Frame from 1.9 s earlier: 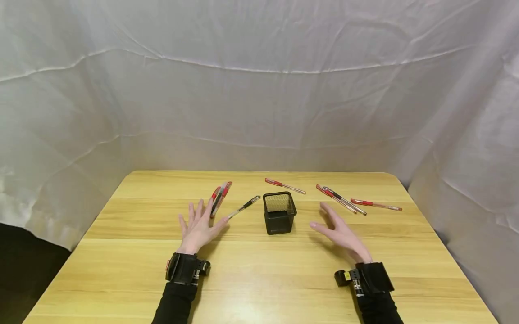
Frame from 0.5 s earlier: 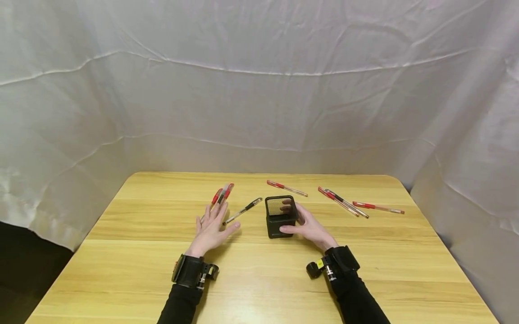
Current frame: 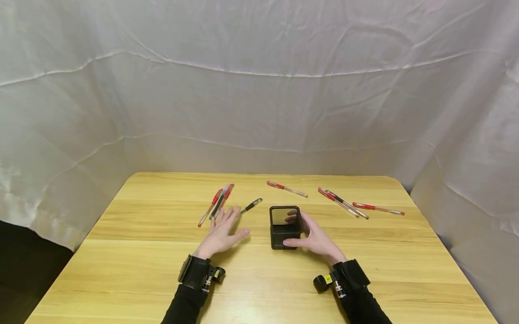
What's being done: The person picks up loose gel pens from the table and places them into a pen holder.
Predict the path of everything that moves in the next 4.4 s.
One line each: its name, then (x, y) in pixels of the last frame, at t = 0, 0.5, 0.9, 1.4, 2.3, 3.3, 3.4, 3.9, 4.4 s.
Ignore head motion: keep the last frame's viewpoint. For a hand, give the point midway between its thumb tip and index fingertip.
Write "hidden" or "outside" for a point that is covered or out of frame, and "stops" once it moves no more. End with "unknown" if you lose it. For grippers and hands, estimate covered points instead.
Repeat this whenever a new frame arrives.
black mesh pen holder: (285, 228) (287, 235) stops
black gel pen: (245, 210) (245, 210) (245, 210) (245, 210) (235, 227) (237, 213) (239, 211) (247, 202) (258, 205)
left hand: (245, 219) (249, 223) (249, 224) (244, 225) (232, 231) (238, 212) (240, 210) (251, 204) (261, 209)
right hand: (287, 228) (288, 236) stops

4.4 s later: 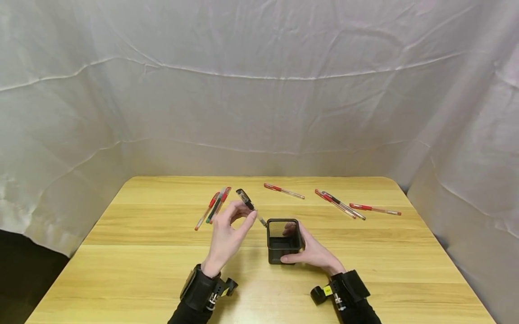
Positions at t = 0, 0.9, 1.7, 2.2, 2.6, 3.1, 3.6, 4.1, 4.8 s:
black gel pen: (253, 209) (270, 229) stops
left hand: (256, 212) (271, 226) (282, 240) stops
right hand: (285, 241) (284, 243) (282, 242) (286, 241) (290, 238) (323, 215) (369, 206) (375, 211) (371, 206)

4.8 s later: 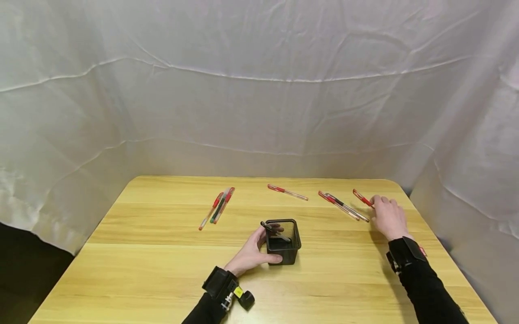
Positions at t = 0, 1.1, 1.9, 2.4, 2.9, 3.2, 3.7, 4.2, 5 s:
red gel pen: (372, 205) (329, 208) (292, 215) (280, 232) stops
right hand: (375, 208) (328, 210) (293, 218) (290, 221) (321, 210) (329, 207) (338, 201) (345, 196) (354, 208)

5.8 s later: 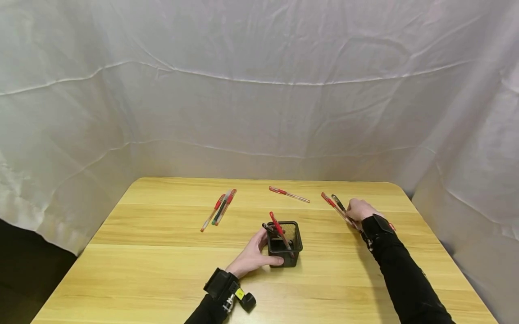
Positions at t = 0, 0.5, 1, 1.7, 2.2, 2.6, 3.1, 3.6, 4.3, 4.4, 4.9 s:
black gel pen: (347, 213) (347, 215) (349, 216) (352, 216) (346, 215) (340, 209) (332, 202) (317, 208) (299, 218) (296, 219) (282, 239)
right hand: (350, 215) (348, 219) (348, 219) (352, 217) (348, 214) (339, 210) (330, 207) (315, 213) (299, 222) (297, 223) (300, 221)

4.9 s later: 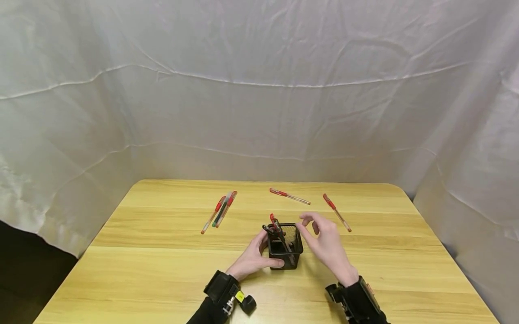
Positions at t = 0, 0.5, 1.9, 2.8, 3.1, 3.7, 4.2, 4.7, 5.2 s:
right hand: (301, 223) (328, 215) (338, 220) (337, 218) (339, 217) (342, 217) (340, 221) (336, 218) (329, 211)

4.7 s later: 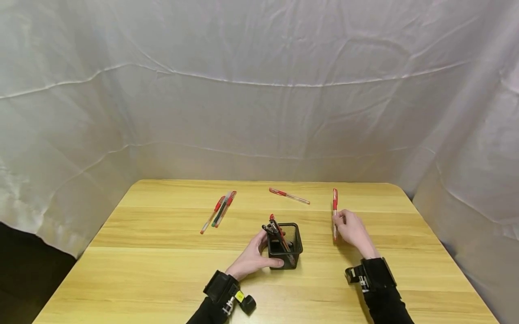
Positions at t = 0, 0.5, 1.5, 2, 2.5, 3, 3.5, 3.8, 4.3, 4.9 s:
red gel pen: (335, 213) (329, 206) (314, 209) (308, 212) (300, 219) (294, 225) (285, 235) stops
right hand: (335, 218) (328, 211) (308, 215) (304, 219) (300, 224) (296, 228) (306, 220) (309, 219) (310, 216) (306, 210)

